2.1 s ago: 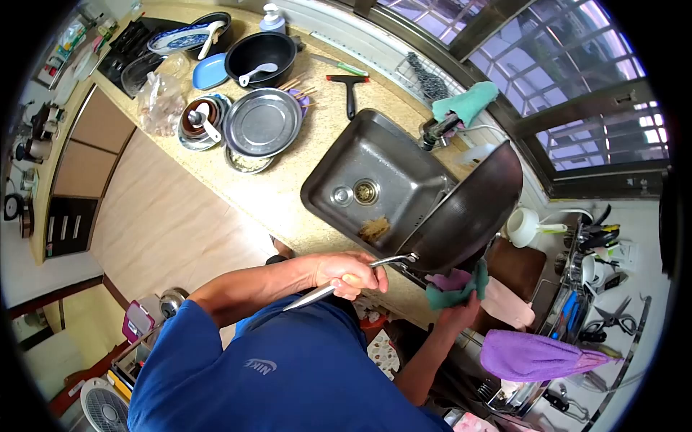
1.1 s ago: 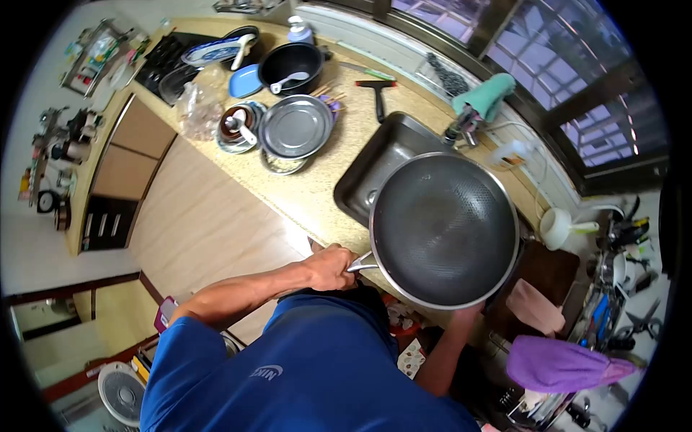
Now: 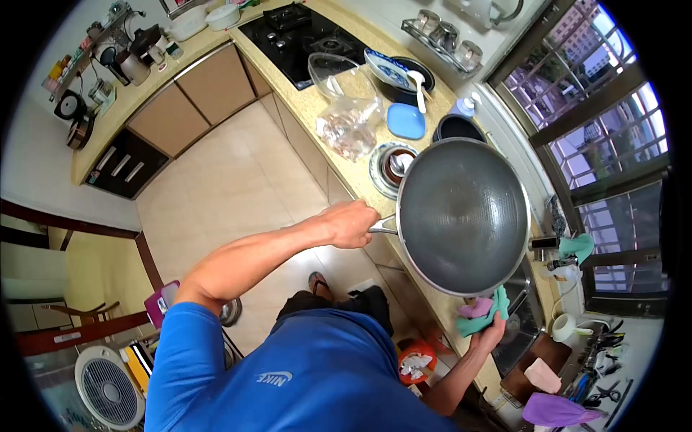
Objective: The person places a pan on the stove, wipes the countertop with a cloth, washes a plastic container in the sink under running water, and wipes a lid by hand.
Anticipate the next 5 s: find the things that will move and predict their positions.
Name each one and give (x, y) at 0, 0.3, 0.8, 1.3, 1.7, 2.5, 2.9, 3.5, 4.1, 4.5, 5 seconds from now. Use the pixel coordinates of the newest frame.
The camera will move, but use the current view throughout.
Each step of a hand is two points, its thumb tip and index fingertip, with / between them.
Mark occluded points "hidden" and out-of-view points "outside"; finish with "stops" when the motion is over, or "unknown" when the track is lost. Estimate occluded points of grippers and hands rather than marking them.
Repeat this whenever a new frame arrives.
dark metal wok with steel handle: (463, 216) (427, 127) (353, 20) outside outside outside stops
green and purple cleaning cloths: (482, 311) (478, 261) (437, 114) (356, 60) (297, 30) (287, 2) (274, 2) (248, 1) (231, 5) (237, 1) outside
left hand: (363, 233)/(364, 227) (327, 153)/(326, 152) (288, 43)/(289, 44) (256, 16)/(254, 18) (247, 9)/(244, 11) (252, 1)/(252, 1) outside outside (231, 0)/outside stops
right hand: (499, 311)/(500, 300) (497, 262)/(500, 250) (454, 108)/(458, 109) (365, 50)/(376, 54) (304, 20)/(315, 22) outside outside outside (230, 3)/(229, 6) outside outside

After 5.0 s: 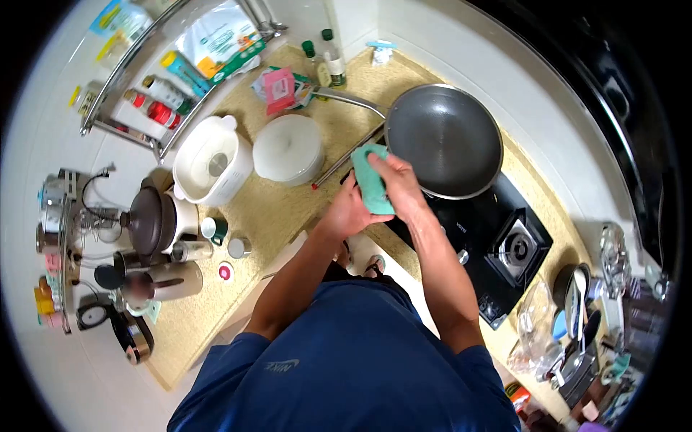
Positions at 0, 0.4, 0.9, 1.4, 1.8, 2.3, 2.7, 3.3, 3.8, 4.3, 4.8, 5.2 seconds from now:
green and purple cleaning cloths: (372, 179) (354, 202) (346, 227) (262, 233) (250, 219) (206, 204) (225, 198) (282, 185) (274, 184) (263, 179) (237, 223) (252, 217)
left hand: (359, 174)/(382, 178) (341, 189)/(351, 193) (365, 229)/(357, 228) (246, 215)/(261, 211) (206, 224)/(233, 213) (202, 202)/(226, 192) (212, 200)/(235, 188) (185, 188)/(216, 176) (203, 188)/(209, 200) (184, 194)/(213, 177) (237, 214)/(250, 208) (233, 229)/(246, 225)
right hand: (373, 155)/(363, 159) (352, 168)/(359, 175) (314, 209)/(316, 202) (260, 211)/(256, 213) (264, 197)/(259, 200) (207, 185)/(200, 180) (225, 200)/(223, 193) (287, 150)/(277, 155) (276, 153)/(274, 151) (268, 162)/(262, 154) (235, 217)/(233, 203) (257, 211)/(249, 206)

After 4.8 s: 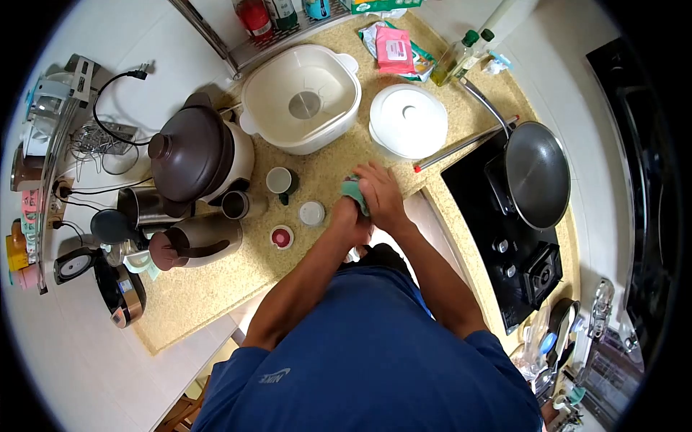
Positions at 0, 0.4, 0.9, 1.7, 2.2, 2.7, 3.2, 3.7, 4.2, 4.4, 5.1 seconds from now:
green and purple cleaning cloths: (355, 193) (371, 189) (352, 150) (349, 180) (356, 203) (380, 190) (320, 185) (336, 163) (342, 183) (335, 180) (281, 173)
small jar with white lid: (311, 214) (311, 214) (311, 214) (311, 214) (311, 214) (315, 211) (270, 243) (253, 257) stops
dark green mug with white inside: (281, 181) (281, 181) (281, 181) (281, 181) (281, 181) (281, 181) (281, 181) (281, 181) (280, 181) (281, 181) (282, 208)
left hand: (356, 181)/(371, 178) (347, 199)/(357, 196) (322, 237)/(331, 235) (330, 234)/(325, 220) (315, 228)/(301, 211) (320, 223)/(299, 192) (282, 248)/(248, 233) (263, 260)/(236, 253) (282, 203)/(281, 199) (284, 200)/(284, 197) (279, 225)/(276, 225)
right hand: (362, 187)/(358, 168) (381, 185)/(370, 175) (344, 174)/(339, 154) (351, 200)/(339, 195) (360, 225)/(351, 222) (386, 203)/(376, 198) (322, 205)/(310, 199) (338, 185)/(328, 179) (350, 187)/(343, 168) (340, 198)/(331, 176) (292, 186)/(278, 178)

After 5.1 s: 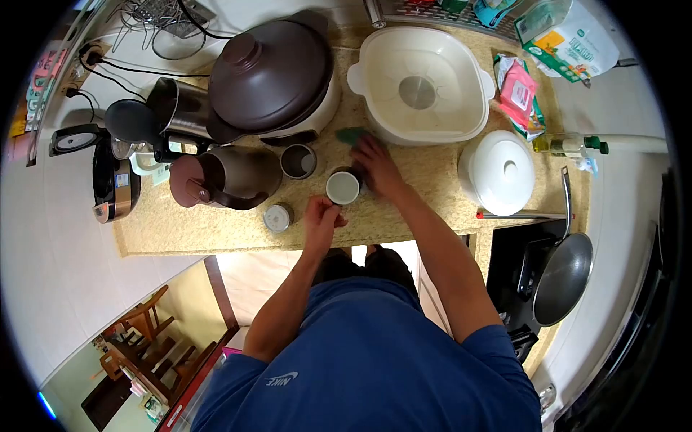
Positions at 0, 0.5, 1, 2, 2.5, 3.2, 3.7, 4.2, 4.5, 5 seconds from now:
green and purple cleaning cloths: (357, 146) (362, 219) (431, 210) (402, 189) stops
dark green mug with white inside: (344, 187) (330, 200) (350, 175) stops
left hand: (335, 206)/(331, 203) (324, 221)/(321, 218) (343, 194)/(340, 190) (352, 219)/(359, 203) (93, 263)/(100, 211) (46, 202)/(63, 220) (64, 196)/(79, 203) (47, 186)/(91, 171) (77, 171)/(87, 141) (60, 92)/(62, 84)
right hand: (363, 168)/(354, 152) (372, 236)/(369, 232) (434, 222)/(430, 214) (431, 212)/(431, 210) (423, 197)/(418, 201) (444, 191)/(439, 213) (406, 199)/(382, 213) (479, 255)/(380, 160) (473, 260)/(376, 172) (460, 243)/(441, 216)

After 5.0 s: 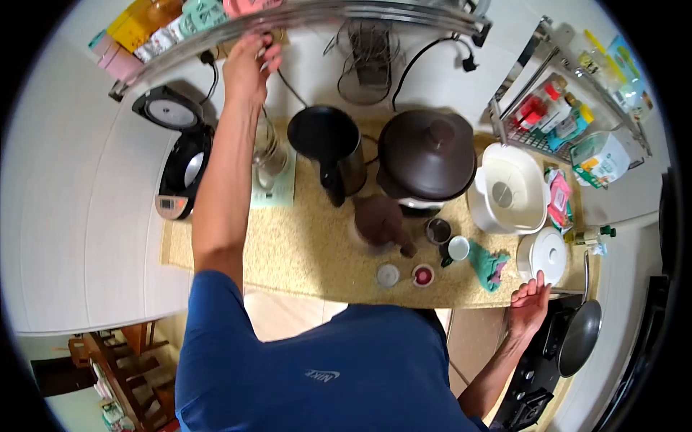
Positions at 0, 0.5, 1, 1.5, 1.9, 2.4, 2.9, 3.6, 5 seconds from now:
white power cord with plug: hidden hidden hidden hidden (288, 35) (352, 78) (403, 98) (617, 205) (539, 222)
left hand: (258, 41)/(260, 36) (263, 36)/(269, 33) (237, 32)/(246, 27) (246, 27)/(254, 20) (274, 38)/(284, 33) (355, 81)/(363, 73) (404, 104)/(408, 94) (618, 213)/(623, 205) (556, 240)/(540, 214)
right hand: (548, 287)/(540, 272) (546, 312)/(541, 302) (542, 317)/(536, 309) (532, 313)/(527, 303) (530, 313)/(526, 303) (528, 305)/(523, 297) (525, 310)/(519, 304) (547, 278)/(547, 269) (547, 201)/(543, 191)

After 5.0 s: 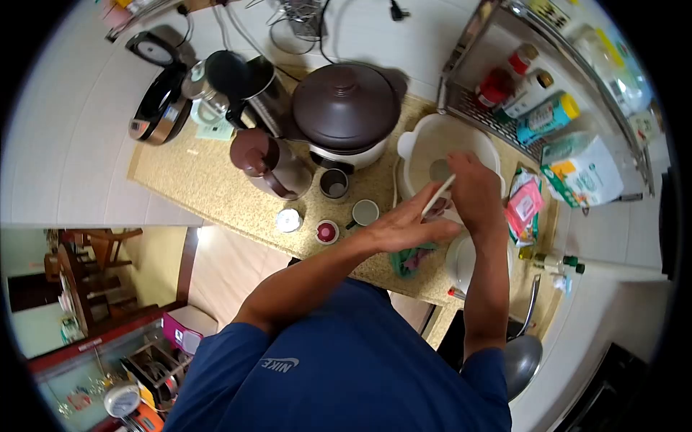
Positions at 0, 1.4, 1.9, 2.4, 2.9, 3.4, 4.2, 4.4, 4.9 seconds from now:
white power cord with plug: (437, 197) (406, 136) (403, 136) (427, 139) (466, 237) (370, 427) outside outside outside
square white electric cooking pot: (448, 164) (463, 180) (458, 192) (480, 213) (483, 338) outside outside outside outside
left hand: (450, 224)/(447, 189) (411, 151)/(407, 148) (406, 153)/(404, 150) (433, 159)/(433, 156) (462, 267)/(466, 263) (356, 429)/(359, 430) outside outside outside
right hand: (456, 174)/(453, 159) (517, 194)/(508, 197) (512, 216)/(502, 220) (530, 250)/(517, 245) (505, 389)/(496, 379) outside outside outside outside

